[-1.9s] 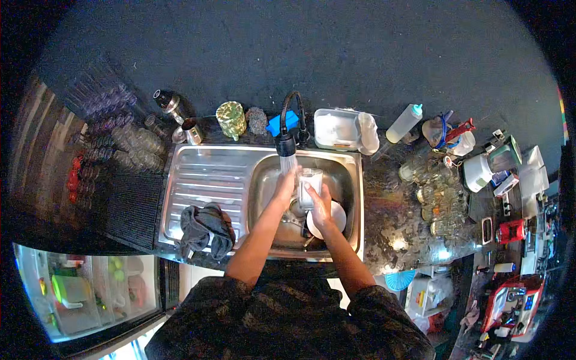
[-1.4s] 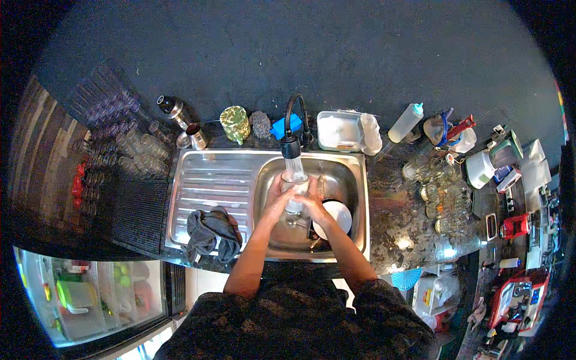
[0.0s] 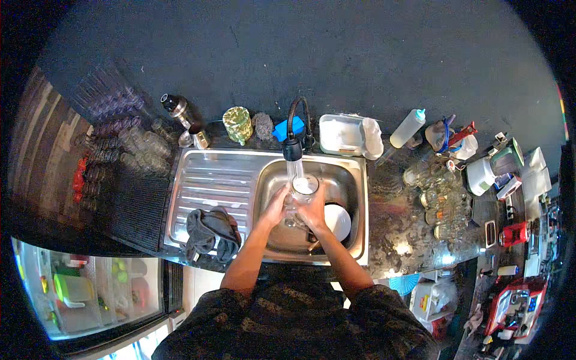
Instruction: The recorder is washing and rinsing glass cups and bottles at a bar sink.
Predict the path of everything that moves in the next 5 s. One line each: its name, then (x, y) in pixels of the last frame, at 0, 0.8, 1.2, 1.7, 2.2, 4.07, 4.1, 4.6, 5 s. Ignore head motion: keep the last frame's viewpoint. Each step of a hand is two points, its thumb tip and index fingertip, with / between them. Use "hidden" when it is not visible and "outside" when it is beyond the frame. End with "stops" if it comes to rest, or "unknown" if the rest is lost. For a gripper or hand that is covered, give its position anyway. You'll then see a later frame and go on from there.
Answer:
clear glass mug: (301, 195) (299, 198) (302, 197) (298, 205) (300, 202) (296, 203) (295, 202) (295, 210) (284, 227)
left hand: (289, 186)/(297, 185) (297, 181)/(308, 194) (296, 188)/(297, 193) (286, 191)/(297, 194) (270, 195)/(284, 200) (272, 199)/(282, 203) (272, 199)/(281, 204) (271, 204)/(278, 209) (269, 206)/(273, 210)
right hand: (295, 200)/(313, 180) (286, 206)/(310, 187) (298, 200)/(310, 190) (310, 198)/(306, 210) (306, 202)/(307, 211) (303, 199)/(306, 207) (303, 200)/(306, 207) (299, 207)/(308, 210) (280, 228)/(283, 223)

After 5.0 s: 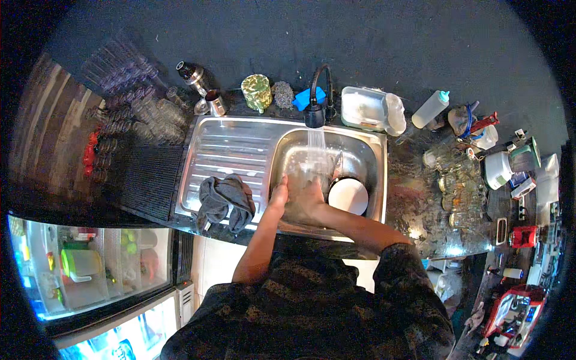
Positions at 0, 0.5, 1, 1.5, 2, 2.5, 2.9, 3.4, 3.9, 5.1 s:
clear glass mug: (300, 198) (308, 176) (315, 175) (313, 176) (317, 170) (317, 171) (315, 174) (314, 175) (313, 182) (314, 187)
left hand: (285, 177)/(289, 182) (288, 174)/(294, 180) (310, 161)/(321, 167) (306, 161)/(320, 168) (306, 156)/(315, 158) (291, 162)/(295, 167) (295, 171)/(297, 176) (298, 164)/(305, 167) (306, 164)/(322, 172) (318, 179)/(320, 178)
right hand: (296, 199)/(299, 194) (314, 170)/(318, 178) (316, 157)/(316, 169) (311, 155)/(323, 149) (320, 165)/(331, 155) (307, 182)/(324, 158) (312, 178)/(323, 154) (309, 178)/(319, 158) (302, 154)/(303, 157) (313, 122)/(313, 117)

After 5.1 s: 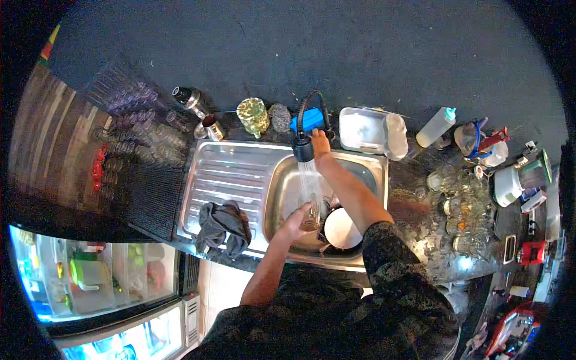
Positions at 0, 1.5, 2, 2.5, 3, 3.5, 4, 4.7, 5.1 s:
clear glass mug: (310, 216) (322, 220) (230, 217) (140, 189) (133, 168) (130, 164) hidden hidden hidden
left hand: (313, 208)/(317, 206) (334, 231)/(306, 214) (245, 221)/(220, 213) (149, 188)/(135, 192) (142, 164)/(129, 174) (140, 160)/(127, 173) (151, 177)/(146, 177) (308, 246)/(308, 242) (340, 241)/(338, 239)
right hand: (312, 145)/(312, 140) (329, 216)/(315, 215) (290, 213)/(285, 211) (272, 218)/(281, 214) (289, 219)/(300, 219) (287, 220)/(294, 218) (285, 224)/(294, 222) (345, 240)/(347, 240) (434, 202)/(439, 201)

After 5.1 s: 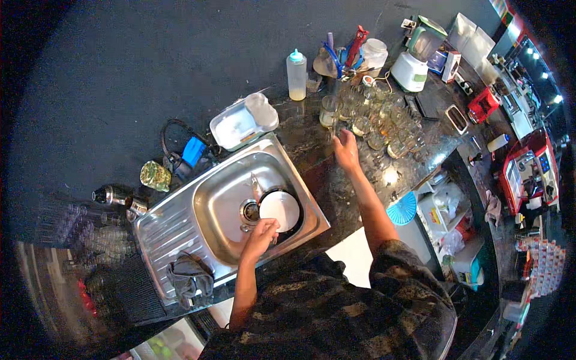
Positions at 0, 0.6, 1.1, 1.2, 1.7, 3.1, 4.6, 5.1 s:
clear glass mug: (329, 112) (322, 128) (272, 185) (274, 188) (237, 222) (235, 204) (234, 214) (240, 208)
left hand: (276, 225)/(276, 225) (267, 227)/(268, 224) (240, 231)/(244, 230) (236, 234)/(240, 233) (253, 234)/(236, 221) (245, 221)/(227, 209) (254, 234)/(240, 227) (252, 231)/(239, 226)
right hand: (336, 135)/(343, 131) (319, 138)/(323, 147) (277, 197)/(282, 193) (279, 201)/(283, 200) (247, 208)/(258, 218) (241, 196)/(249, 199) (237, 200)/(247, 199) (245, 198)/(253, 201)

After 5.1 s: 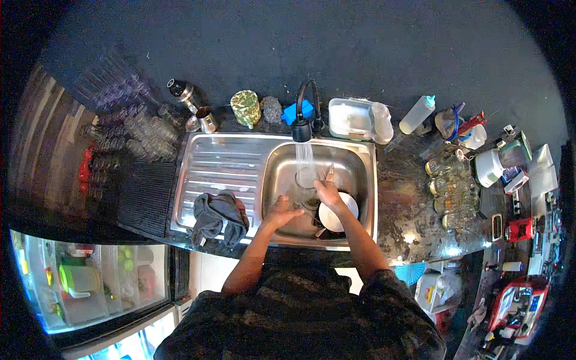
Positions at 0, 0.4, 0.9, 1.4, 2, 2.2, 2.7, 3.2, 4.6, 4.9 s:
clear glass mug: (307, 187) (306, 193) (302, 194) (309, 189) (312, 196) (308, 188) (310, 199) (306, 203) (300, 193) (311, 191)
soapy grey sponge: (382, 122) (382, 122) (382, 122) (382, 122) (382, 122) (382, 122) (382, 122) (382, 122) (344, 130) (338, 193)
left hand: (301, 213)/(288, 201) (308, 213)/(293, 195) (295, 181)/(307, 188) (304, 171)/(317, 179) (319, 176)/(321, 180) (319, 190)/(308, 177) (314, 190)/(315, 191) (307, 191)/(315, 195) (311, 201)/(301, 188) (320, 205)/(310, 183)
right hand: (316, 182)/(319, 189) (316, 181)/(316, 189) (305, 175)/(309, 175) (300, 162)/(298, 162) (305, 160)/(308, 156) (307, 142)/(306, 137) (308, 135)/(307, 128) (342, 116)/(355, 108) (345, 134)/(354, 119) (332, 194)/(329, 183)

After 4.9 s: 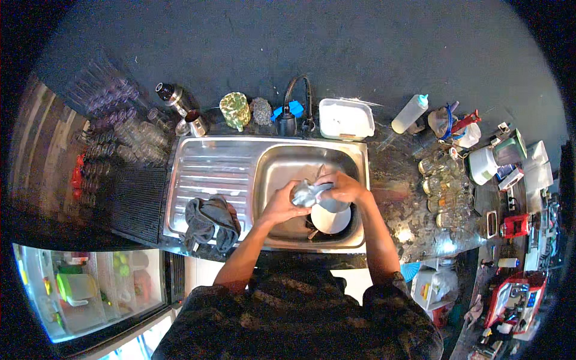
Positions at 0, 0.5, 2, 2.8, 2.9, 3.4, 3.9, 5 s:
clear glass mug: (302, 194) (292, 199) (293, 189) (296, 199) (294, 198) (292, 201) (292, 223) (291, 191)
soapy grey sponge: (329, 195) (320, 195) (305, 199) (311, 198) (308, 198) (315, 199) (313, 213) (308, 191)
left hand: (311, 208)/(301, 186) (303, 206)/(296, 190) (284, 169)/(292, 174) (293, 183)/(292, 186) (291, 180)/(294, 185) (298, 195)/(292, 187) (295, 209)/(309, 220) (275, 173)/(301, 174)
right hand: (324, 196)/(320, 185) (331, 188)/(316, 187) (297, 213)/(299, 196) (300, 200)/(304, 194) (297, 200)/(304, 194) (306, 197)/(314, 194) (305, 202)/(302, 203) (306, 192)/(308, 180)

